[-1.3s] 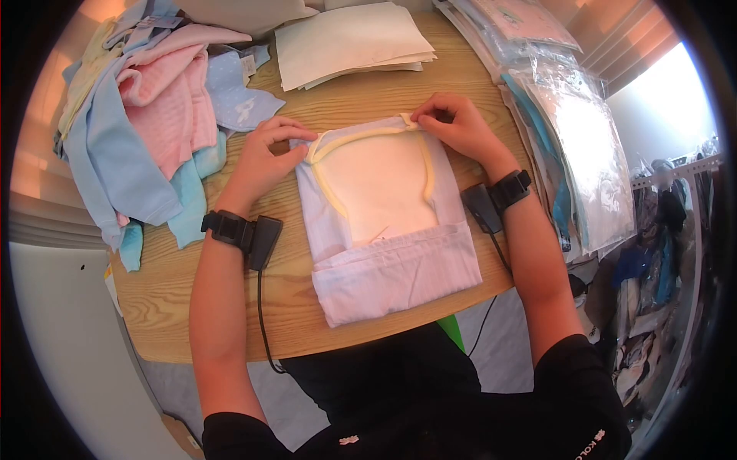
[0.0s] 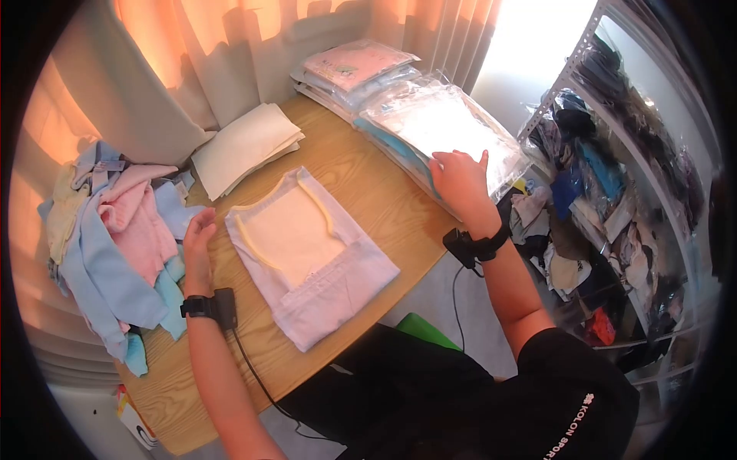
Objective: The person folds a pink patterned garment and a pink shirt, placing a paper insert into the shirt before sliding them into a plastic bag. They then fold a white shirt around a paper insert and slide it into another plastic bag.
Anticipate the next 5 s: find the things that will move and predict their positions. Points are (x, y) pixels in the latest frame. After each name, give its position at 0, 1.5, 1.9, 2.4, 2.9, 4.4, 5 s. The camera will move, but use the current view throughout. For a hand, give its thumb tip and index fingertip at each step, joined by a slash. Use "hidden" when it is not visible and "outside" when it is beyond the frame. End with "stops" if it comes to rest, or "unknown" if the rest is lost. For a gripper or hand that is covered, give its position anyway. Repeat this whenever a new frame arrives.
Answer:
white shirt with yellow trim: (311, 255) (334, 277) (350, 292) (348, 319) (360, 319) (355, 328) (349, 334)
white paper insert: (294, 233) (341, 248) (376, 283) (381, 313) (396, 309) (388, 321) (377, 332)
clear plastic bag: (447, 132) (212, 390) (213, 388) (189, 407) (184, 388) (251, 363) (242, 362)
left hand: (212, 226)/(211, 210) (265, 435)/(250, 419) (277, 407)/(256, 396) (210, 432)/(205, 435) (199, 416)/(191, 423) (293, 404)/(284, 386) (291, 402)/(280, 388)
right hand: (437, 167)/(440, 162) (361, 227)/(362, 213) (410, 274)/(409, 269) (405, 329)/(391, 317) (423, 332)/(406, 318) (417, 342)/(398, 327) (402, 361)/(387, 349)

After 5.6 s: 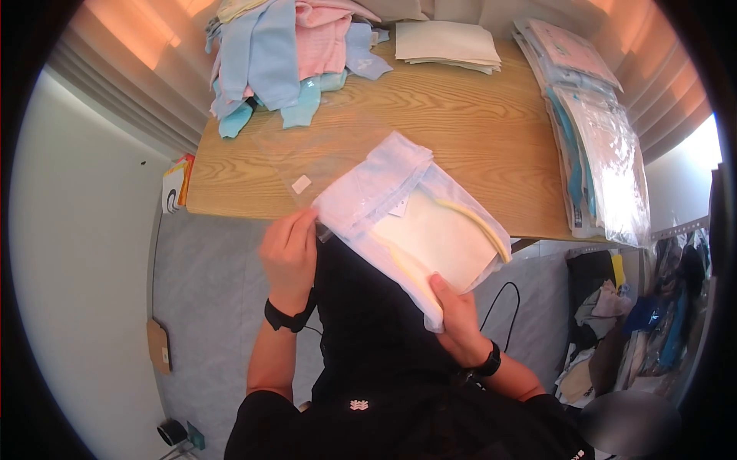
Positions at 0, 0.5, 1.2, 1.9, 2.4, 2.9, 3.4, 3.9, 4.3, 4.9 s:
white shirt with yellow trim: (409, 227) (408, 224) (407, 225) (404, 223) (405, 224) (411, 230) (404, 205) (413, 176) (440, 195) (442, 212)
white paper insert: (435, 244) (433, 243) (432, 243) (428, 240) (429, 240) (427, 244) (447, 244) (417, 186) (440, 208) (444, 227)
clear plastic bag: (326, 161) (327, 155) (325, 154) (323, 152) (336, 165) (344, 167) (394, 180) (417, 182) (441, 200) (441, 220)
left hand: (310, 220)/(312, 212) (307, 220)/(294, 203) (305, 204)/(306, 194) (321, 210)/(318, 201) (338, 229)/(341, 220) (391, 195)/(396, 161) (428, 229)/(446, 198) (459, 263)/(493, 228) (465, 296)/(487, 270) (415, 265)/(398, 238)
right hand: (435, 276)/(430, 264) (432, 274)/(429, 261) (431, 276)/(426, 264) (423, 271)/(421, 259) (424, 271)/(421, 258) (413, 278)/(417, 259) (412, 272)/(413, 249) (405, 253)/(399, 225) (458, 247)/(445, 247) (458, 276)/(449, 275)

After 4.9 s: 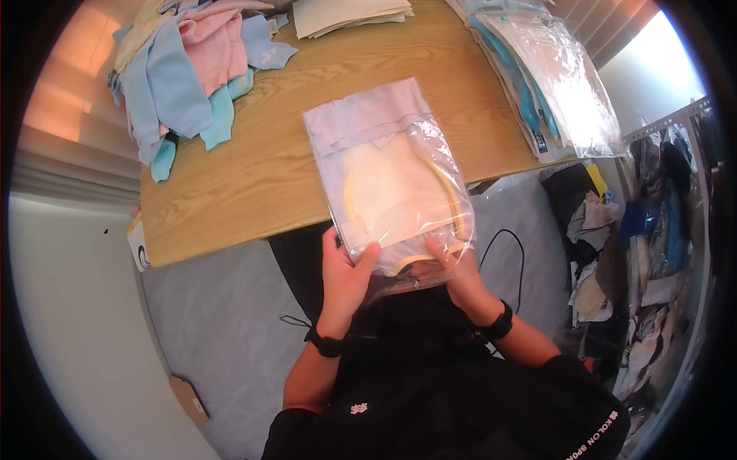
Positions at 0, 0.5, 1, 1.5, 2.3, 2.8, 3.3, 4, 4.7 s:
white shirt with yellow trim: (388, 181) (390, 188) (357, 140) (353, 161) (347, 158) (349, 168) (349, 172) (349, 164) outside
clear plastic bag: (389, 190) (392, 199) (354, 126) (350, 156) (344, 153) (346, 164) (345, 168) (344, 160) outside
left hand: (377, 246)/(351, 223) (355, 263)/(359, 241) (243, 86)/(252, 85) (294, 125)/(281, 118) (280, 91)/(277, 92) (293, 122)/(297, 114) (289, 150)/(283, 144) (272, 145)/(262, 145) (264, 73)/(276, 68)
right hand: (427, 243)/(418, 243) (455, 242)/(469, 216) (439, 167)/(428, 139) (414, 172)/(415, 151) (411, 173)/(413, 151) (409, 173)/(409, 152) (409, 173)/(407, 153) (435, 197)/(434, 164) (507, 31)/(503, 28)

